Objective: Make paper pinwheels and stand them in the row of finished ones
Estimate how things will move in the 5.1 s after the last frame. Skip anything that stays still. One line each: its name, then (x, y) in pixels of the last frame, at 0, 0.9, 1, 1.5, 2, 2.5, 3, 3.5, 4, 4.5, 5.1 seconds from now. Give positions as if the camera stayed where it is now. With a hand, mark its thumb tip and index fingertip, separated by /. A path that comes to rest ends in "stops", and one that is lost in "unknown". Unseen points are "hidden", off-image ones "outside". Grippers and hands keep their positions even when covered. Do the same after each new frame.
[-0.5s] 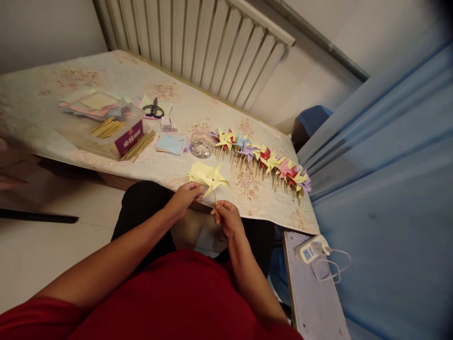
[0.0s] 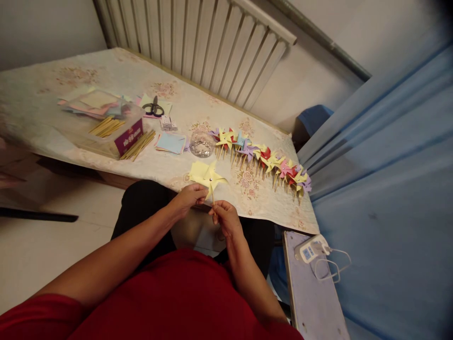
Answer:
left hand: (211, 192)/(205, 194) (215, 195)/(210, 197) (217, 195)/(210, 197) (207, 191)/(201, 187) (200, 187)/(200, 182) (202, 187)/(201, 187) (202, 190)/(203, 184) (202, 189)/(202, 184) (205, 181)/(200, 183) (206, 183)/(200, 183) (206, 182)/(204, 178)

